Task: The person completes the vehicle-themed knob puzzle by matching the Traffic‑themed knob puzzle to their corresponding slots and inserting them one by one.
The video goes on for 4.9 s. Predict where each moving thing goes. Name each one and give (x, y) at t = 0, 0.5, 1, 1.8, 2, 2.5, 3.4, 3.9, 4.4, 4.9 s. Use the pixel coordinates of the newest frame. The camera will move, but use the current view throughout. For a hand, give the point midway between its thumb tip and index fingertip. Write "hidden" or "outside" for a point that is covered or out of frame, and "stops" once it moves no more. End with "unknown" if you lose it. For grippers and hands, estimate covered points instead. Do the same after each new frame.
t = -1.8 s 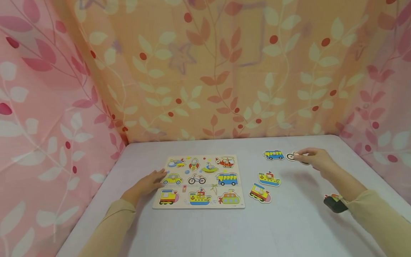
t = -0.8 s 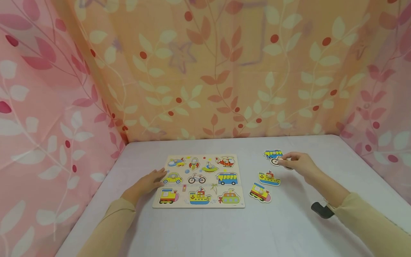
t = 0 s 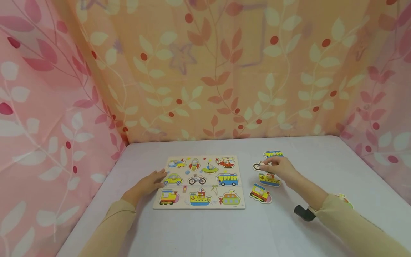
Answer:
bicycle puzzle piece: (261, 166) (253, 168) (245, 168) (226, 172) (221, 175) (210, 175) (197, 180) stops
right hand: (260, 167) (252, 169) (243, 169) (225, 173) (220, 175) (209, 176) (195, 179) (194, 180) (194, 182) (199, 178)

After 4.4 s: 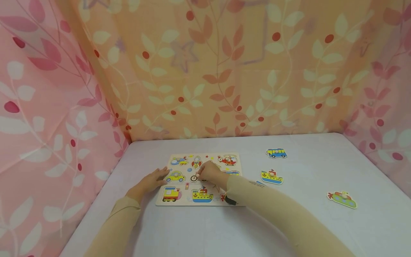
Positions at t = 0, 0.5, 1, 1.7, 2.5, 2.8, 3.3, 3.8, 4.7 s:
right hand: (196, 179) (201, 175) (220, 171) (242, 168) (263, 158) (270, 155) (278, 152) stops

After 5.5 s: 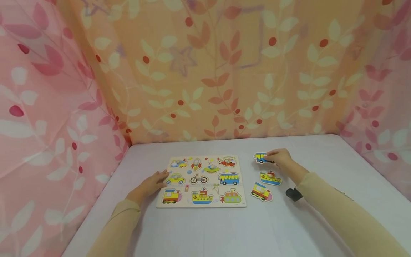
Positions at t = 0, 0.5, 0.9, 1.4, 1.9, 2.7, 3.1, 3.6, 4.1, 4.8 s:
blue bus puzzle piece: (263, 158) (257, 161) (249, 167) (239, 171) (231, 175) (229, 177) stops
right hand: (265, 157) (258, 160) (250, 165) (240, 171) (232, 175) (227, 178) (228, 178) (243, 173) (255, 180) (262, 191)

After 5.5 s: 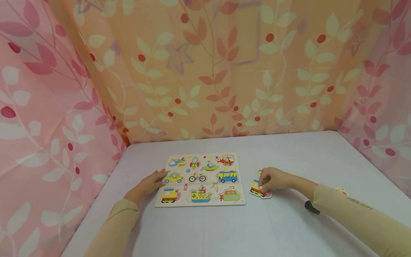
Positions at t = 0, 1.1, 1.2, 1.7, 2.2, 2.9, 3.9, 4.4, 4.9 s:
yellow and red train puzzle piece: (260, 189) (232, 184) (229, 185) (215, 187) (203, 189) (187, 192) (172, 194) stops
right hand: (260, 191) (231, 185) (228, 185) (214, 187) (201, 190) (185, 194) (171, 195) stops

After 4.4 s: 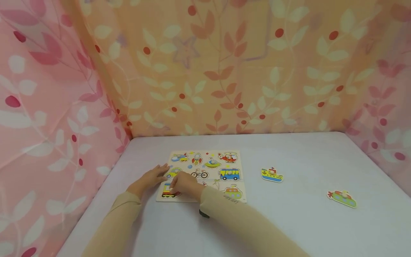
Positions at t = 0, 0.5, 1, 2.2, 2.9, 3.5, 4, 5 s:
yellow and blue ship puzzle piece: (272, 175) (272, 175) (272, 175) (272, 175) (272, 175) (273, 175) (272, 175) (252, 175)
right hand: (169, 193) (170, 192) (184, 180) (262, 168) (272, 174) (272, 175) (271, 175) (250, 174)

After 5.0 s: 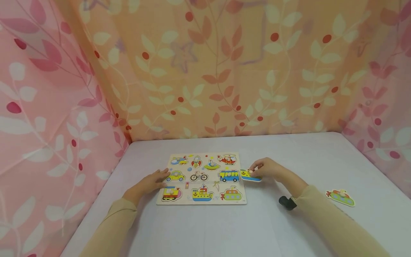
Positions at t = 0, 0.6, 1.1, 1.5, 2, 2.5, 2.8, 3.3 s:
yellow and blue ship puzzle piece: (251, 176) (234, 179) (224, 182) (217, 187) (207, 193) (203, 193) stops
right hand: (250, 175) (233, 178) (223, 182) (215, 187) (206, 192) (202, 194) stops

